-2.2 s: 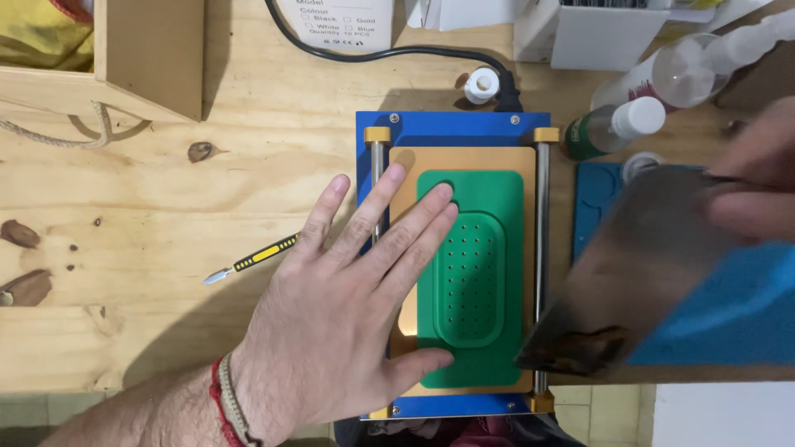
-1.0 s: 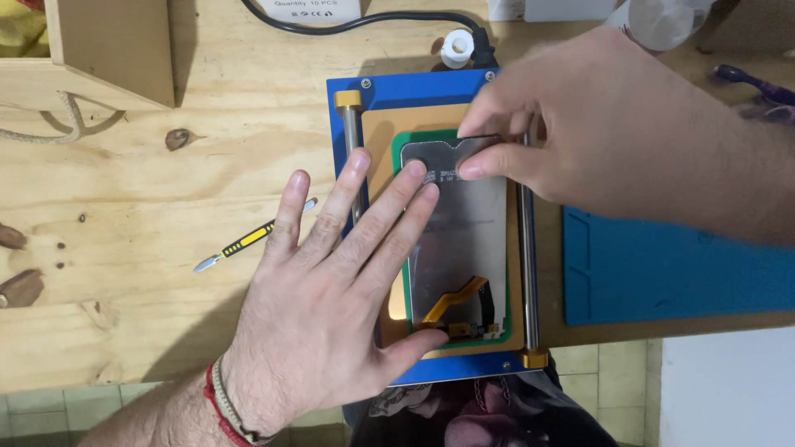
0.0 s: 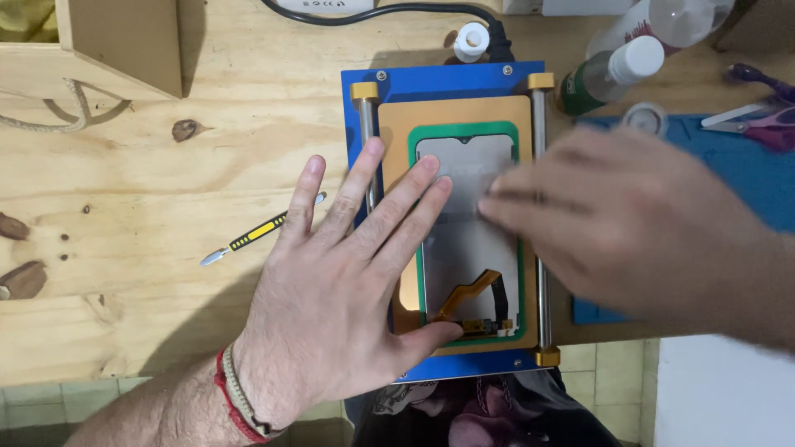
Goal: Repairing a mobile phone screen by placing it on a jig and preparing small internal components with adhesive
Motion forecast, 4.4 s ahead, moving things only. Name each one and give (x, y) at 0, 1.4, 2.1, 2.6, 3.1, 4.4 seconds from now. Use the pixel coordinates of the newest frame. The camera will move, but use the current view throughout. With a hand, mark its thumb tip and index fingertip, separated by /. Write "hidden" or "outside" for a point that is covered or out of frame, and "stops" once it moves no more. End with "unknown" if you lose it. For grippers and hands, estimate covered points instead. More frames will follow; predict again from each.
phone screen panel with orange flex cable: (468, 236) (487, 209) (466, 236) (477, 263) (473, 262) (466, 243)
left hand: (457, 335)/(443, 179) (469, 271)/(468, 199) (464, 249)/(452, 169) (443, 273)/(442, 201) (450, 274)/(447, 193) (466, 295)/(384, 337)
right hand: (525, 244)/(483, 205) (384, 374)/(413, 375) (507, 376)/(485, 220) (494, 330)/(468, 173) (505, 358)/(485, 202) (522, 385)/(487, 205)

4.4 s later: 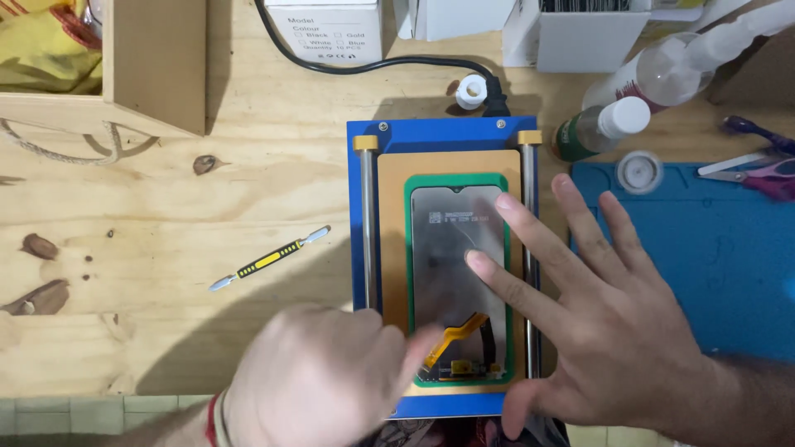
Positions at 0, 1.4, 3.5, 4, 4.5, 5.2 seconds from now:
phone screen panel with orange flex cable: (458, 283) (452, 282) (471, 302) stops
small clear plastic wire spool: (638, 171) (638, 171) (638, 171) (638, 171) (723, 204) outside
left hand: (448, 341)/(367, 378) (399, 302)/(417, 240) unknown
right hand: (499, 435)/(469, 257) outside/(457, 286) (742, 261)/(753, 243) (656, 187)/(675, 154) (716, 221)/(727, 186) (578, 58)/(562, 85)

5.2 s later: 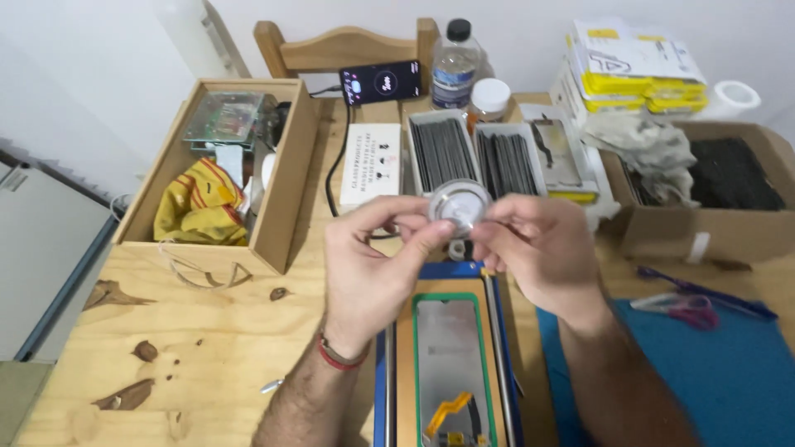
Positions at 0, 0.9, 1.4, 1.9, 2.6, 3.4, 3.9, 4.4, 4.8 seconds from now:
small clear plastic wire spool: (460, 207) (471, 205) (494, 226) (437, 224) (460, 242) (488, 283) (464, 218) (504, 211) (500, 211)
left hand: (451, 226)/(437, 208) (466, 229)/(448, 219) (484, 247)/(462, 234) (463, 223)/(442, 197) (486, 250)/(483, 224) (488, 291)/(459, 305) (482, 235)/(482, 186) (444, 218)/(456, 209) (416, 201)/(427, 226)
right hand: (474, 227)/(471, 236) (519, 220)/(510, 195) (557, 207)/(547, 216) (518, 216)/(510, 216) (554, 212)/(539, 225) (618, 162)/(594, 183) (554, 293)/(515, 263) (506, 217)/(500, 203) (499, 215)/(496, 203)

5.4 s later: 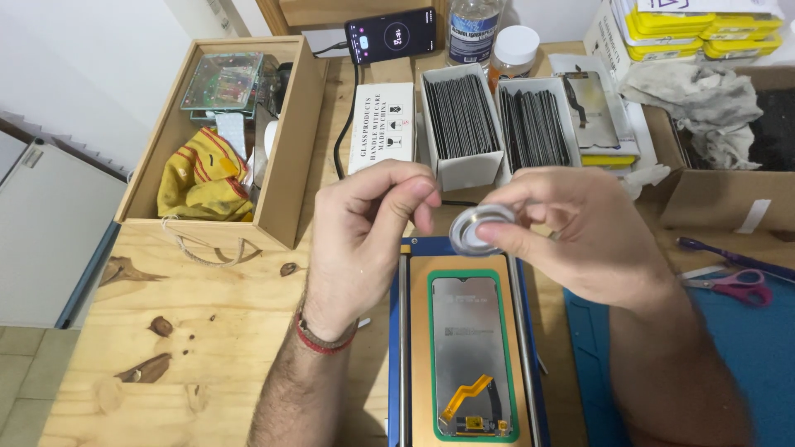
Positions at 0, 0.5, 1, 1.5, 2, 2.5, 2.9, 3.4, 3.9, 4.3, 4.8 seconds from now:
small clear plastic wire spool: (483, 230) (552, 152) (507, 208) (460, 271) (469, 231) (479, 191) (492, 202) (483, 194) (440, 182) (430, 179) (407, 147)
left hand: (427, 177)/(440, 206) (426, 187)/(434, 221) (382, 159)/(398, 192) (390, 167)/(407, 201) (518, 265)/(530, 279) (546, 402)/(532, 401) (486, 259)/(458, 189) (442, 215)/(468, 198) (421, 193)/(422, 180) (408, 187)/(406, 174) (398, 172)/(386, 132)
right hand: (479, 234)/(473, 217) (557, 152)/(550, 133) (515, 208)/(502, 207) (450, 283)/(436, 258) (436, 284)/(453, 278) (475, 193)/(479, 171) (486, 216)/(495, 186) (604, 122)/(572, 114) (666, 156)/(630, 204) (657, 161)/(609, 197) (486, 192)/(485, 227)

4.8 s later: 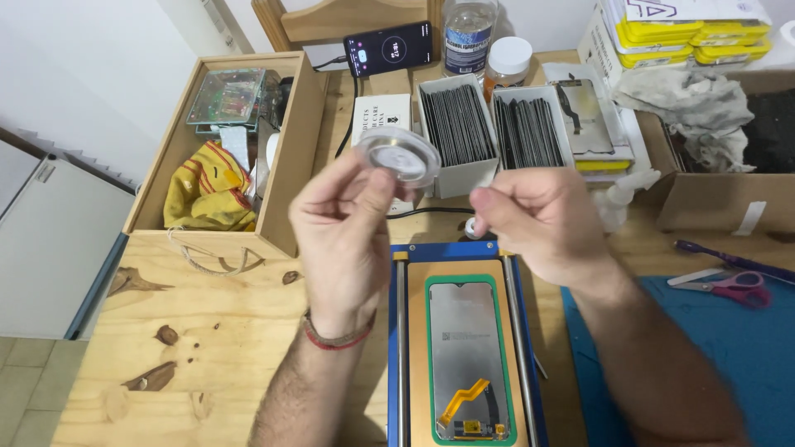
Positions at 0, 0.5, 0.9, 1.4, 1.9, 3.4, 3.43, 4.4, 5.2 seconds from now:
small clear plastic wire spool: (399, 156) (427, 168) (446, 178) (441, 216) (422, 208) (471, 219) (471, 219) (468, 209) (459, 204)
left hand: (390, 180)/(379, 143) (435, 192)/(415, 202) (472, 204)/(457, 184) (452, 211)/(433, 163) (430, 202)/(412, 180) (456, 213)/(471, 199) (460, 211)/(468, 201) (444, 201)/(449, 190) (450, 204)/(443, 191)
right hand: (478, 198)/(478, 232) (484, 193)/(475, 167) (474, 197)/(478, 181) (479, 248)/(483, 214) (498, 214)/(493, 223) (475, 220)/(481, 201) (475, 222)/(483, 198) (479, 219)/(495, 192) (477, 223)/(501, 185)

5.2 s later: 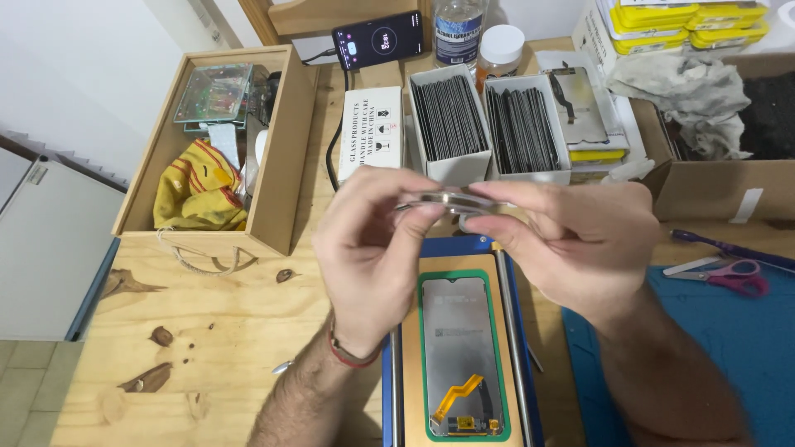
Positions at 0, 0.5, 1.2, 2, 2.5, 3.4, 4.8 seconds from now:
small clear plastic wire spool: (445, 201) (444, 184) (426, 228) (325, 221) (282, 218) (424, 237) (417, 210)
left hand: (434, 201)/(427, 188) (441, 207)/(417, 149) (459, 213)/(461, 204) (351, 179)/(366, 187) (272, 174)/(291, 177) (395, 212)/(467, 206) (448, 210)/(431, 149)
right hand: (465, 219)/(487, 180) (472, 201)/(487, 183) (502, 194)/(491, 211) (547, 154)/(524, 170) (546, 148)/(534, 131) (514, 180)/(517, 186) (524, 179)/(526, 162)

